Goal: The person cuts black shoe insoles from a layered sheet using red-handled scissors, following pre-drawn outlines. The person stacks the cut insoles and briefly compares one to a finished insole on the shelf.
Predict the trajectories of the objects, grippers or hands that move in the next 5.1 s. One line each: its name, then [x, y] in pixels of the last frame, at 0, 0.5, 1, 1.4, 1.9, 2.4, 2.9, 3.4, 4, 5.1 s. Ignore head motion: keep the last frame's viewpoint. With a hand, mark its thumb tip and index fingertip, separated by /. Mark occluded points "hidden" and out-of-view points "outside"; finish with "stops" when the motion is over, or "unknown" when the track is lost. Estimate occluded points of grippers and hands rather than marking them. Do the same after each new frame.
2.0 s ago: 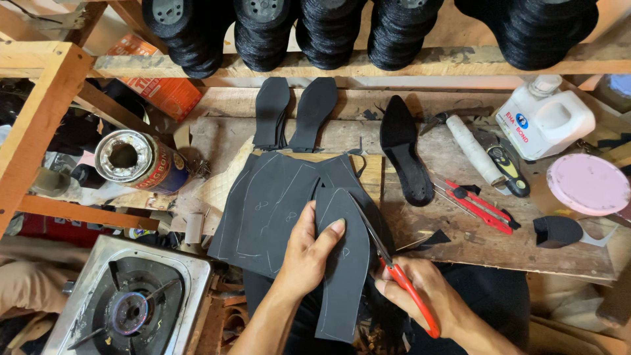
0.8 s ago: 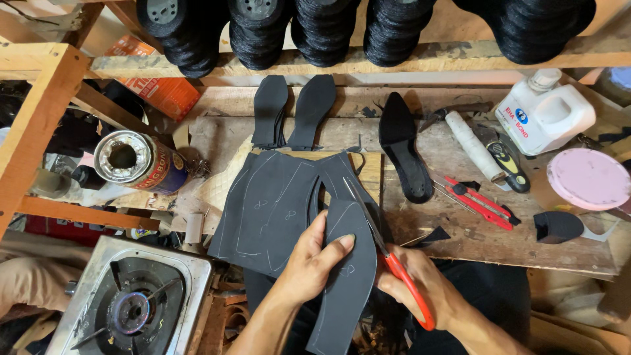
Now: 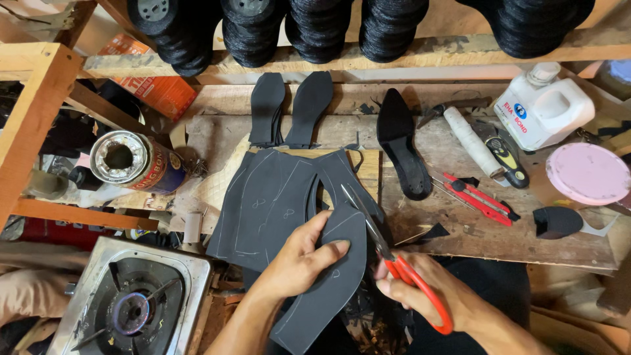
red-handled scissors: [388, 256] [387, 256] [386, 246] [396, 254] [413, 252] [389, 247] [398, 256] [404, 258] [410, 265] [412, 267]
dark gray insole cutout marked 8: [329, 280] [330, 281] [325, 275] [318, 280] [308, 255] [298, 213] [297, 205] [301, 199] [309, 198] [326, 202]
left hand: [346, 244]/[354, 221] [348, 248]/[356, 224] [345, 237]/[355, 213] [345, 249]/[358, 230] [332, 262]/[342, 212] [349, 214]/[340, 203] [347, 216]/[343, 205] [348, 220]/[347, 211] [354, 222]/[353, 209] [359, 234]/[360, 228]
right hand: [383, 285]/[389, 284] [382, 283]/[380, 280] [375, 270]/[367, 260] [395, 284]/[396, 276] [416, 286]/[417, 287] [377, 268]/[375, 264] [392, 279]/[391, 278] [399, 284]/[405, 282] [406, 289]/[416, 287] [405, 288]/[391, 277]

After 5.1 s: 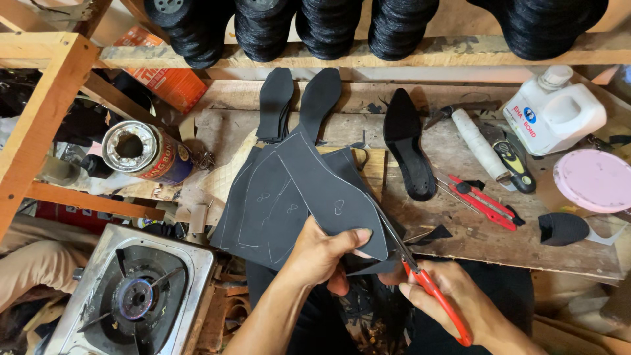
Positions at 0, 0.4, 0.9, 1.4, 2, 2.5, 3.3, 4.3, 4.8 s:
red-handled scissors: [413, 267] [417, 274] [413, 275] [418, 250] [415, 274] [416, 276] [415, 279] [422, 283] hidden
dark gray insole cutout marked 8: [330, 198] [330, 202] [329, 206] [361, 225] [358, 228] [359, 233] [369, 248] [380, 258] [387, 235]
left hand: [362, 231]/[363, 226] [362, 238]/[364, 225] [361, 241]/[364, 231] [373, 251]/[364, 219] [362, 233]/[354, 186] [363, 237]/[357, 195] [359, 227]/[359, 197] [358, 221]/[354, 194] [367, 195]/[364, 174]
right hand: [405, 288]/[391, 277] [408, 296]/[425, 303] [403, 295]/[413, 297] [404, 276]/[419, 293] [406, 296]/[411, 293] [408, 298]/[424, 301] [403, 298]/[395, 290] [393, 281]/[393, 278] [387, 243]/[384, 245]

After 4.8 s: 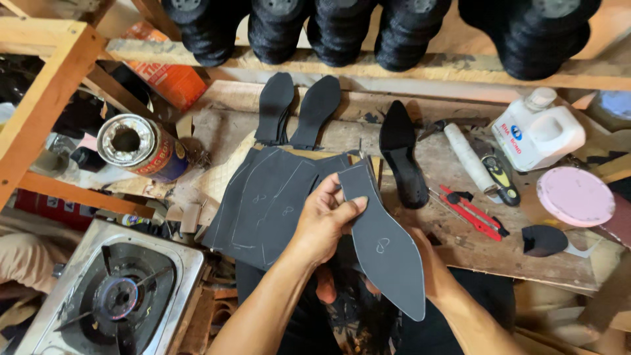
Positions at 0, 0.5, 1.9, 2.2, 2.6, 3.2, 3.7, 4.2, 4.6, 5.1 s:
red-handled scissors: hidden hidden [409, 254] [411, 256] [446, 206] [471, 207] stops
dark gray insole cutout marked 8: [381, 240] [387, 232] [325, 255] [324, 256] [337, 252] [393, 266] [462, 219] [445, 203] [459, 201] [422, 237]
black pointed finished insole: [401, 155] [401, 155] [401, 155] [401, 155] [401, 155] [401, 155] [398, 161] [398, 158] [381, 151] [394, 253]
left hand: [363, 200]/[360, 180] [369, 196]/[366, 177] [359, 221]/[367, 220] [357, 223]/[365, 221] [357, 219]/[369, 211] [428, 245]/[433, 242] [416, 134]/[379, 101] [426, 125]/[405, 104] [384, 107]/[373, 88] [370, 219]/[374, 198]
right hand: [379, 249]/[376, 250] [384, 251]/[379, 248] [404, 275]/[415, 271] [406, 275]/[424, 276] [432, 229]/[457, 233] [449, 243]/[437, 221] [530, 258]/[515, 223] [455, 238]/[483, 214] [470, 239]/[481, 212] [442, 288]/[466, 251]

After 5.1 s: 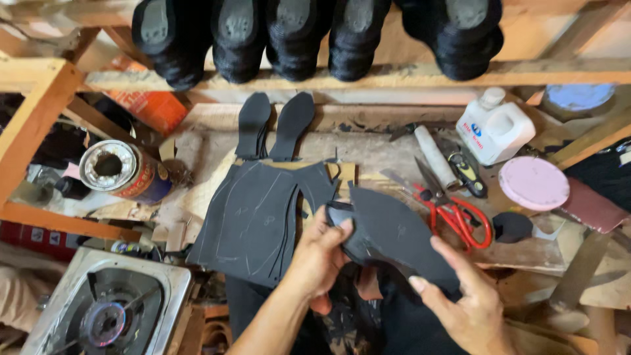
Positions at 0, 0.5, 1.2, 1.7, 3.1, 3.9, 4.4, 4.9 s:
dark gray insole cutout marked 8: [398, 235] [396, 280] [391, 283] [378, 291] [356, 302] [357, 295] [377, 281] [368, 285]
black pointed finished insole: [370, 251] [389, 281] [385, 283] [377, 289] [361, 307] [364, 312] [383, 303] [376, 294]
left hand: [346, 222]/[350, 202] [367, 266]/[363, 237] [364, 264]/[368, 245] [343, 270]/[348, 250] [319, 280]/[327, 256] [318, 270]/[329, 253] [341, 253]/[354, 245] [336, 258]/[344, 235]
right hand: [421, 282]/[439, 244] [414, 317]/[424, 285] [406, 318]/[415, 287] [408, 329]/[421, 282] [408, 330]/[414, 316] [405, 330]/[406, 315] [423, 321]/[423, 307] [413, 321]/[413, 300]

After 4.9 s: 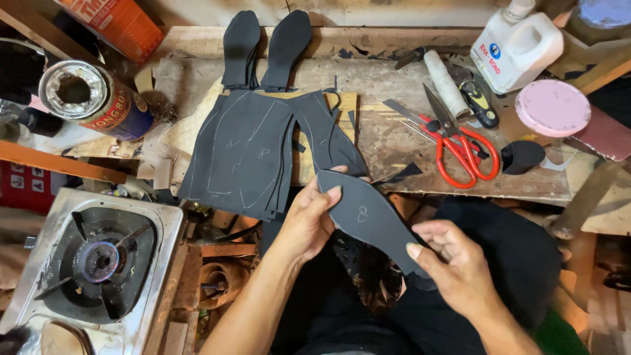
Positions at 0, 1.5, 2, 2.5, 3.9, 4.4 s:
dark gray insole cutout marked 8: [369, 219] [370, 225] [368, 192] [356, 191] [376, 170] [368, 172]
black pointed finished insole: [379, 225] [372, 227] [373, 208] [366, 208] [369, 195] [366, 190]
left hand: [336, 190]/[345, 168] [335, 195]/[343, 176] [331, 160]/[342, 158] [363, 204]/[331, 154] [384, 205]/[335, 162] [372, 201]/[363, 181]
right hand: [412, 252]/[413, 233] [414, 249]/[410, 237] [407, 227]/[403, 220] [394, 227]/[392, 211] [406, 216]/[397, 204] [396, 219]/[394, 203]

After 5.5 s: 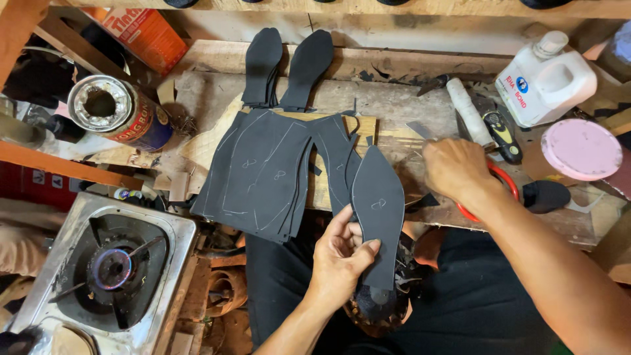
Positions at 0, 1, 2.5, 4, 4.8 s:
dark gray insole cutout marked 8: [379, 214] [384, 217] [400, 235] [393, 259] [392, 273]
black pointed finished insole: [378, 232] [381, 236] [380, 238] [390, 263] [388, 279]
thin silver marking pen: [434, 156] [426, 262] [472, 224] [428, 240] hidden
left hand: [377, 245]/[365, 203] [380, 249]/[360, 204] [387, 268]/[377, 217] [383, 290]/[364, 236] [383, 309]/[381, 252]
right hand: [436, 162]/[436, 160] [417, 255]/[406, 229] [452, 213]/[457, 191] [404, 239]/[403, 222] [403, 239]/[399, 233]

